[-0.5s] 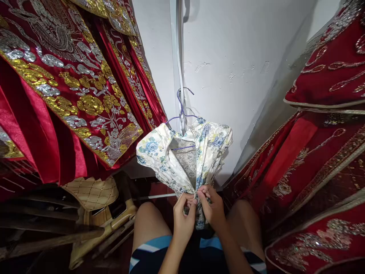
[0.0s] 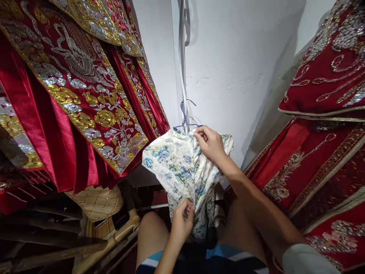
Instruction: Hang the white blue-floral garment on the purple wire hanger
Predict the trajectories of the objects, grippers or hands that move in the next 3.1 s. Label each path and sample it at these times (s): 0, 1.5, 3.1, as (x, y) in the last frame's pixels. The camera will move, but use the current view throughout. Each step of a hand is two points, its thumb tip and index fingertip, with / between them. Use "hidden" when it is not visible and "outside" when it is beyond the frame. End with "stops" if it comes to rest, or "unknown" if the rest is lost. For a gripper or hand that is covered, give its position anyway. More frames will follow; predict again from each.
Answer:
white blue-floral garment: (187, 171) (196, 182) (191, 174)
right hand: (196, 135)/(195, 136) (202, 179)/(204, 183) (207, 146)/(212, 150)

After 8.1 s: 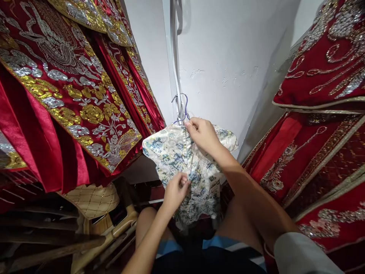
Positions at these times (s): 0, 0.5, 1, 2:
white blue-floral garment: (189, 166) (188, 159) (193, 165) (180, 184)
left hand: (187, 181)/(187, 180) (158, 119)/(161, 123) (169, 161)/(170, 165) (151, 176)/(151, 178)
right hand: (186, 124)/(193, 133) (190, 152)/(193, 159) (198, 182)/(203, 190) (198, 142)/(194, 140)

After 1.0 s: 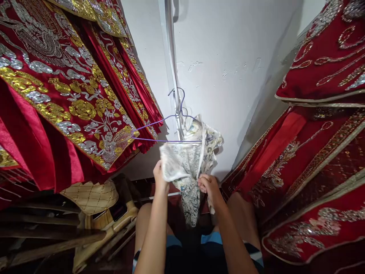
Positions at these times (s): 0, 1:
white blue-floral garment: (191, 161) (178, 181)
left hand: (167, 158)/(168, 161) (149, 173)/(149, 175)
right hand: (197, 178)/(201, 186) (196, 138)/(193, 137)

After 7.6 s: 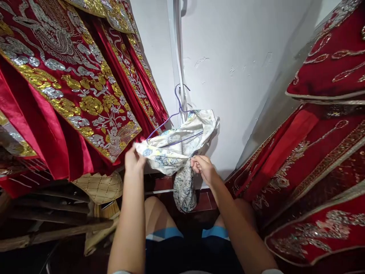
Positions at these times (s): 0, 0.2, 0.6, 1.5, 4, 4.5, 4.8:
white blue-floral garment: (181, 152) (191, 157) (198, 190) (181, 175) (193, 152) (145, 203) (159, 187)
purple wire hanger: (180, 120) (180, 120) (180, 120) (180, 120) (161, 109) (166, 110) (170, 110)
right hand: (192, 158)/(192, 166) (194, 169)/(193, 177) (200, 168)/(188, 174) (210, 142)/(208, 143) (230, 63)/(224, 73) (189, 145)/(187, 141) (220, 143)/(216, 146)

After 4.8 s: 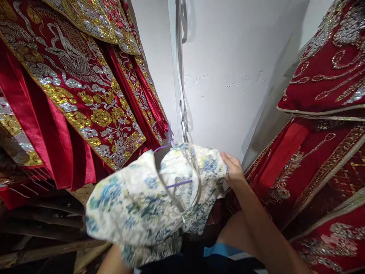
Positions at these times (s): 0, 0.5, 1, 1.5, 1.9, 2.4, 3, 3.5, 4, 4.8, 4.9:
white blue-floral garment: (160, 198) (184, 174) (180, 171) (175, 169) (177, 172) (185, 164) (186, 169) (182, 160) (201, 166) (192, 206) (191, 202)
purple wire hanger: (172, 124) (180, 126) (182, 131) stops
right hand: (220, 153)/(216, 157) (229, 139)/(224, 141) (228, 167)/(227, 167) (190, 181)/(192, 190) (190, 189)/(198, 198) (191, 164)/(193, 170) (189, 134)/(190, 141) (189, 164)/(192, 169) (204, 178)/(206, 184) (189, 183)/(190, 181) (191, 173)/(192, 175)

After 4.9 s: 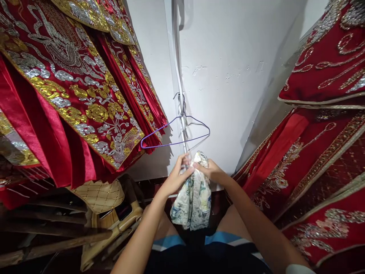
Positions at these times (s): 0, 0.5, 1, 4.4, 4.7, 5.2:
white blue-floral garment: (192, 194) (180, 176) (181, 166) (182, 168) (173, 165) (186, 161)
left hand: (195, 171)/(196, 163) (159, 172)/(148, 180) (154, 143)/(147, 151) (179, 188)/(177, 175) (180, 186)/(175, 177) (188, 187)/(189, 188)
right hand: (192, 166)/(192, 169) (190, 139)/(191, 141) (201, 141)/(211, 147) (191, 180)/(194, 190) (195, 180)/(197, 191) (187, 179)/(184, 188)

